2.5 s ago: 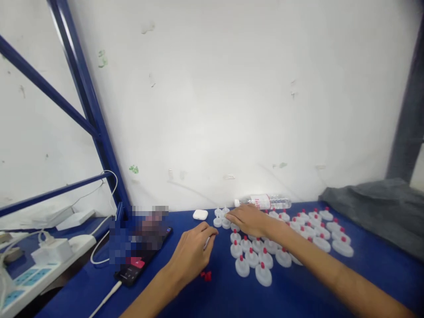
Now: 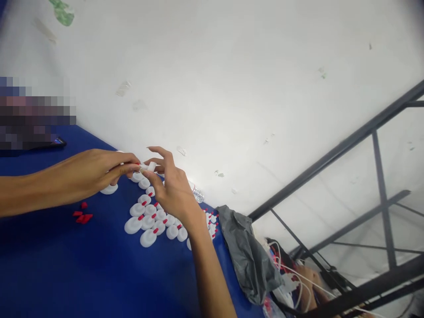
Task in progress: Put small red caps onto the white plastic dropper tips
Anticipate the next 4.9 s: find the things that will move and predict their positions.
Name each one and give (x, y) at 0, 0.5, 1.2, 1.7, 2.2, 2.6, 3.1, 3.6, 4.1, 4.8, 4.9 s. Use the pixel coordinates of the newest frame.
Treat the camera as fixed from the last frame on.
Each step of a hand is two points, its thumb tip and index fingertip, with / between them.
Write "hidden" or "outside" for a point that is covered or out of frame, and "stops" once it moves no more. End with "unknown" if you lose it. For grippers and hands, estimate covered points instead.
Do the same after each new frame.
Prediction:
white plastic dropper tip: (149, 168) (146, 170) (147, 172) (133, 183) (126, 192) stops
small red cap: hidden (137, 170) (139, 171) (134, 179) (130, 185) stops
small red cap: (84, 206) (84, 206) (84, 206) (84, 206) (84, 206) (89, 205) (134, 170) (133, 176) (131, 177) (134, 175) (133, 174)
right hand: (143, 173)/(147, 149) (142, 174)/(148, 151) (138, 178)/(141, 159) (149, 176)/(148, 188) (152, 174)/(151, 180) (146, 181)/(142, 178) (138, 182)/(139, 177) (138, 185)/(140, 178) (134, 189)/(133, 183) (139, 179)/(141, 171) (139, 179)/(140, 170)

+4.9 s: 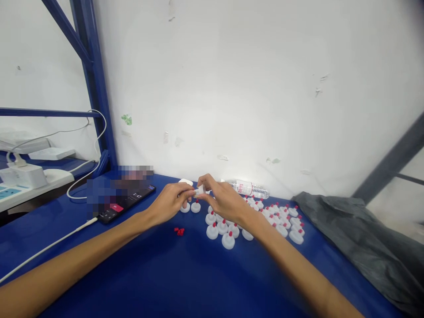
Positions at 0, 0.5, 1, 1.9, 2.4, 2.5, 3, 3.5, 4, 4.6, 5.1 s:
white plastic dropper tip: (200, 190) (199, 193) (204, 192) (203, 200) (203, 200) (203, 200) hidden hidden hidden hidden hidden
small red cap: (195, 192) (193, 195) (197, 194) (203, 194) hidden hidden hidden hidden hidden hidden hidden
small red cap: hidden hidden hidden hidden hidden (195, 205) (190, 190) (189, 193) (192, 196) (205, 195) (205, 195)
left hand: (197, 190)/(192, 203) (196, 193)/(190, 207) (194, 190)/(188, 203) (189, 228)/(179, 232) (196, 212)/(189, 215) (196, 208)/(192, 211) (191, 192)/(192, 192) (191, 193)/(191, 195) (194, 194)/(184, 206) (195, 219)/(177, 225) (187, 228)/(181, 234)
right hand: (199, 194)/(197, 188) (202, 197)/(193, 194) (198, 195)/(196, 194) (208, 185)/(208, 192) unknown

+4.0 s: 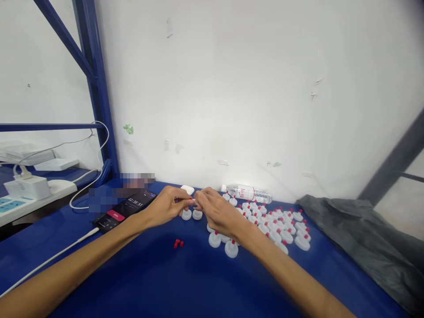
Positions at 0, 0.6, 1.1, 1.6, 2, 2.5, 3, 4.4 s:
small red cap: (193, 202) (206, 201) stops
small red cap: hidden hidden hidden hidden (199, 230) (200, 217) (201, 204) hidden
small red cap: hidden hidden (173, 260) (202, 274) stops
left hand: (195, 200)/(185, 213) (196, 226)/(178, 233) (188, 236)/(182, 242) (199, 224)/(190, 230) (199, 220)/(196, 224) (195, 224)/(198, 228) (197, 204)/(202, 206) (195, 234)/(186, 241)
right hand: (208, 209)/(195, 214) (213, 191)/(211, 195) (214, 194)/(221, 209) (211, 191)/(213, 197) (206, 196)/(208, 190) (211, 204)/(202, 199) (206, 212)/(197, 199) (210, 186)/(213, 194)

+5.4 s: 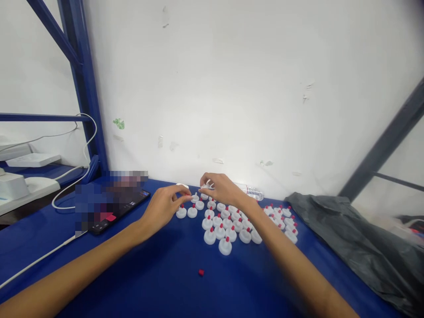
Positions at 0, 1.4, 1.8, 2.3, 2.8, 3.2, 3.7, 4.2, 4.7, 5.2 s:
white plastic dropper tip: (207, 185) (194, 195) (201, 188) (205, 196) hidden hidden hidden hidden hidden hidden
white plastic dropper tip: (195, 199) (195, 199) (195, 199) (195, 199) (195, 199) (198, 192) (204, 184) (196, 190) (192, 188) (189, 190)
small red cap: (201, 273) (201, 273) (201, 273) (201, 273) (206, 263) (212, 267) (206, 209) (192, 188) (189, 189) (187, 191)
left hand: (192, 196)/(191, 199) (197, 193)/(186, 207) (202, 197)/(185, 215) (203, 269)/(191, 257) (203, 269)/(200, 270) (213, 279)/(213, 272) (205, 212)/(203, 213) (193, 189)/(188, 189) (190, 189)/(189, 194) (188, 191)/(183, 204)
right hand: (200, 191)/(202, 187) (200, 202)/(193, 196) (199, 192)/(195, 192) (208, 188)/(211, 196) (195, 191)/(197, 199) (194, 188)/(200, 198) (201, 187)/(198, 184) (197, 197)/(186, 183) (196, 191)/(184, 184) (203, 194)/(183, 191)

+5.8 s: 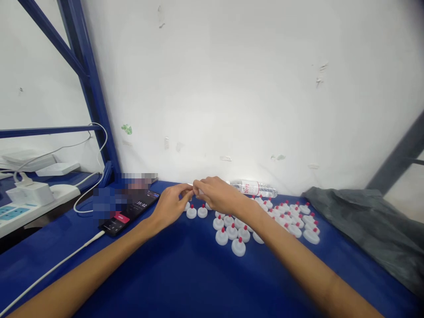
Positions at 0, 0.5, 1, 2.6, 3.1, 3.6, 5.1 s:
white plastic dropper tip: (197, 192) (197, 196) (199, 199) (214, 194) stops
small red cap: (193, 190) hidden hidden (216, 189) stops
left hand: (194, 191)/(195, 197) (190, 192)/(197, 193) (193, 198)/(201, 195) (189, 192)/(194, 189) stops

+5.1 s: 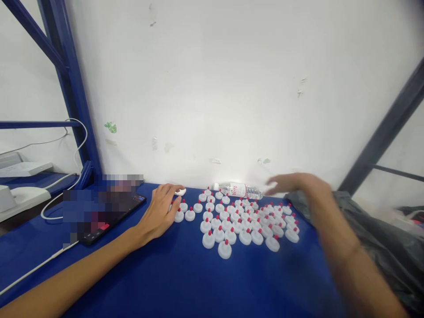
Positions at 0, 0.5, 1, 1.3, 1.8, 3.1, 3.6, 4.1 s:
white dropper tip with red cap: (179, 216) (179, 216) (179, 216) (179, 216) (179, 216) (193, 215) stops
white dropper tip with red cap: (184, 207) (184, 207) (184, 207) (184, 207) (184, 207) hidden (204, 205) (203, 197)
left hand: (179, 196)/(185, 191) (179, 196)/(185, 191) (180, 196)/(185, 191) (181, 196)/(185, 191) (180, 196)/(185, 191) (195, 204)/(200, 197) (200, 205)/(205, 196) (199, 193)/(203, 185)
right hand: (258, 187)/(251, 178) (258, 184)/(264, 177) unknown

